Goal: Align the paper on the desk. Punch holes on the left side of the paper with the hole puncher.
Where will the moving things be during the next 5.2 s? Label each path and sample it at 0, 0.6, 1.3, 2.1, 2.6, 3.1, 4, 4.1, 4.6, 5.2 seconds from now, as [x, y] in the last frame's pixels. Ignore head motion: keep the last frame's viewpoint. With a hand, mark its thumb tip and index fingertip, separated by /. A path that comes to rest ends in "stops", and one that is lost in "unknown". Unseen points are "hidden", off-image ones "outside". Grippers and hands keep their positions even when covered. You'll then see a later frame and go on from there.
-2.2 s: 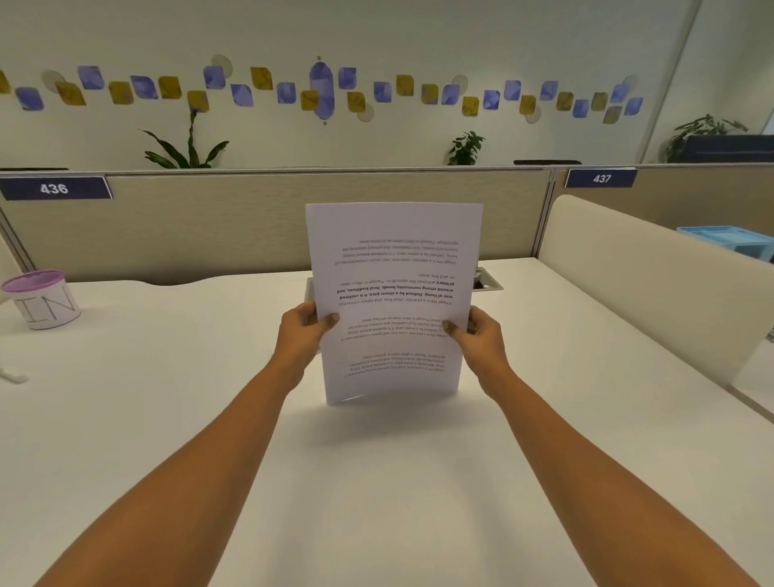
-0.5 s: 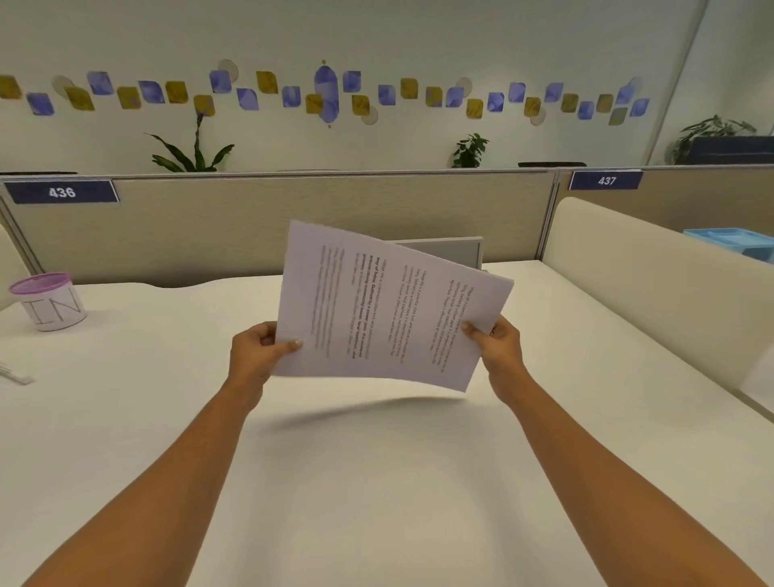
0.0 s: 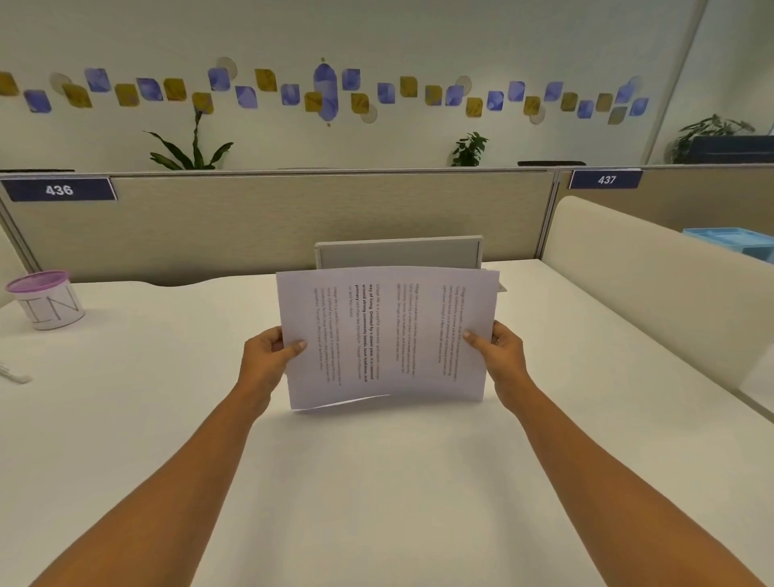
printed white paper sheets: [388, 333] [392, 331] [385, 333] [426, 356] [416, 364] [410, 363] [408, 332] [403, 318] [382, 285] [364, 283]
grey hole puncher: hidden hidden [297, 346] [297, 346] [304, 345] [309, 351] [296, 335] [294, 325] [283, 276] [269, 269]
left hand: [304, 340]/[302, 325] [312, 345]/[314, 335] [337, 357]/[338, 345] [307, 357]/[299, 347] [291, 343]/[285, 330] [299, 350]/[292, 350] [296, 332]/[289, 339] [292, 322]/[285, 331] [280, 279]/[278, 285] [268, 271]/[267, 274]
right hand: [464, 329]/[466, 323] [472, 340]/[496, 325] [425, 362]/[432, 372] [469, 374]/[470, 357] [466, 369]/[471, 353] [466, 367]/[466, 353] [464, 334]/[462, 319] [462, 321]/[460, 308] [446, 284]/[441, 272] [430, 281]/[425, 265]

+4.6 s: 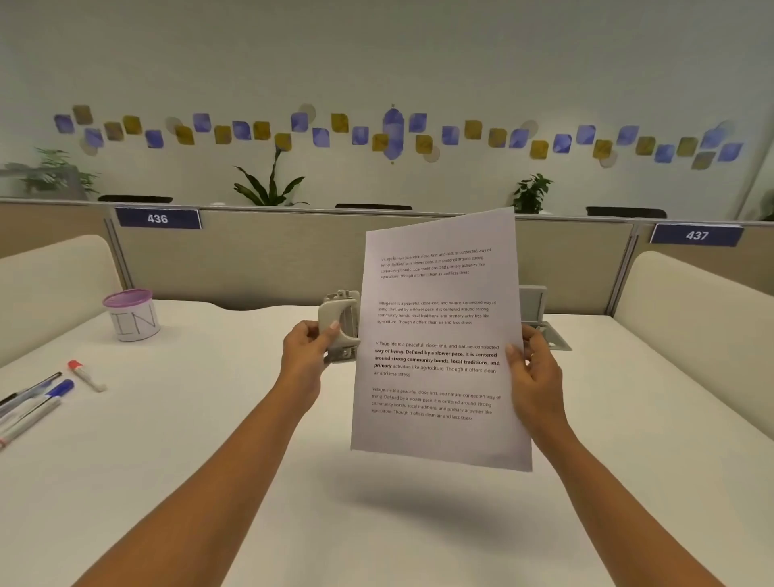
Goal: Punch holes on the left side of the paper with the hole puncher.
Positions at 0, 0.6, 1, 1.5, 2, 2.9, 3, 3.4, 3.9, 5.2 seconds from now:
printed white paper sheets: [439, 339] [421, 337] [415, 343] [415, 364] [422, 428] [414, 445] [414, 446] [409, 450] stops
grey hole puncher: [341, 326] [328, 318] [328, 322] [331, 344] [345, 412] [345, 426] stops
left hand: [336, 323]/[334, 329] [325, 315]/[325, 318] [325, 317]/[325, 320] [329, 338]/[329, 342] [345, 401]/[337, 408] [340, 413]/[332, 423] [336, 407]/[330, 421] [333, 411]/[331, 431] [331, 410]/[331, 433] [352, 388]/[339, 379]
right hand: [509, 346]/[504, 331] [491, 341]/[488, 324] [485, 346]/[483, 329] [483, 364]/[480, 349] [483, 421]/[476, 404] [470, 437]/[470, 422] [469, 430]/[479, 414] [438, 424]/[435, 411] [403, 434]/[418, 409] [404, 434]/[417, 410]

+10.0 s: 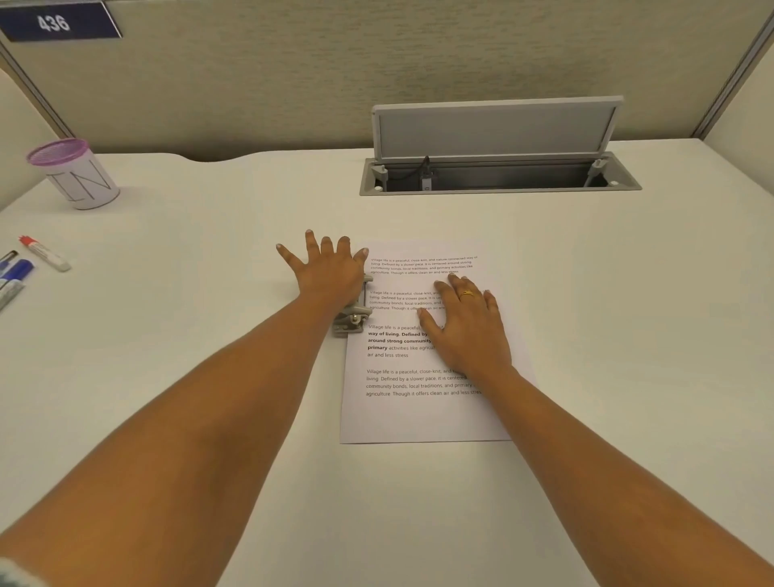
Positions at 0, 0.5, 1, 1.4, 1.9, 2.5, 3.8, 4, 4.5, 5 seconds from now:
printed white paper sheets: [428, 326] [428, 326] [428, 326] [428, 326] [428, 326] [427, 324] [498, 191] [509, 234] [508, 242] [476, 205]
grey hole puncher: [352, 307] [351, 307] [327, 313] [296, 316] [287, 317] stops
left hand: [355, 257]/[343, 237] [355, 258]/[344, 243] [327, 265]/[327, 249] [301, 272]/[304, 254] [368, 254]/[353, 260] [388, 291]/[354, 274] [417, 195]/[413, 179] [431, 235]/[425, 224] [438, 265]/[441, 256] [432, 247]/[430, 237]
right hand: [422, 309]/[439, 278] [422, 310]/[439, 279] [422, 309]/[438, 279] [422, 310]/[438, 278] [422, 309]/[438, 279] [422, 308]/[438, 278] [595, 215]/[602, 202] [579, 249]/[594, 234] [559, 302]/[571, 280] [600, 311]/[614, 299]

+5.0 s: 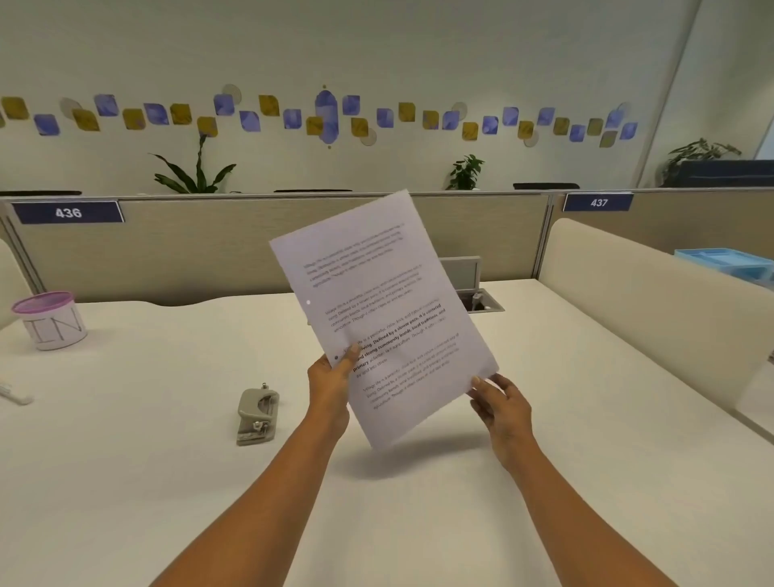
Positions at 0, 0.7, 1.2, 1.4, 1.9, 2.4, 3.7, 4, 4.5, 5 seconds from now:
printed white paper sheets: [386, 318] [411, 337] [407, 352] [407, 338] [405, 352] [388, 338] [395, 324] [398, 326] [384, 326] [374, 330]
left hand: [361, 345]/[359, 338] [320, 349]/[314, 337] [327, 358]/[326, 346] [324, 341]/[323, 330] [329, 359]/[330, 354] [343, 368]/[339, 360] [341, 343]/[341, 326] [347, 340]/[345, 324] [335, 345]/[336, 343] [341, 355]/[338, 343]
right hand: [472, 379]/[480, 372] [493, 352]/[495, 343] [483, 360]/[483, 354] [486, 347]/[486, 341] [499, 386]/[511, 382] [432, 375]/[431, 387] [452, 344]/[448, 337] [448, 346]/[449, 336] [457, 372]/[459, 374] [440, 372]/[446, 360]

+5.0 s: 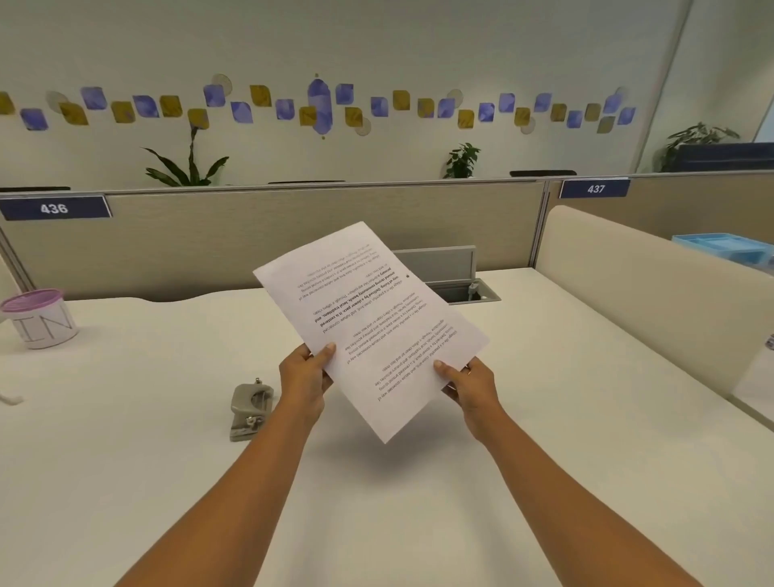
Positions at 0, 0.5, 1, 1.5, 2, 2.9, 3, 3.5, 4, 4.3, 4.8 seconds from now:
printed white paper sheets: [368, 322] [390, 327] [391, 340] [386, 339] [382, 338] [389, 362] [395, 362] [408, 356] [410, 350] stops
left hand: [333, 348]/[331, 336] [307, 348]/[298, 337] [313, 353]/[307, 340] [318, 347]/[313, 336] [315, 352]/[311, 347] [340, 397]/[315, 377] [348, 405]/[322, 382] [384, 398]/[375, 394] [380, 385]/[373, 385] [380, 385]/[371, 386] [349, 377]/[341, 376]
right hand: [435, 364]/[441, 352] [470, 338]/[469, 326] [471, 329]/[470, 320] [469, 348]/[474, 339] [460, 371]/[459, 369] [436, 377]/[437, 369] [449, 373]/[455, 364] [466, 367]/[474, 360] [458, 366]/[474, 354] [455, 368]/[473, 353] [415, 365]/[421, 348]

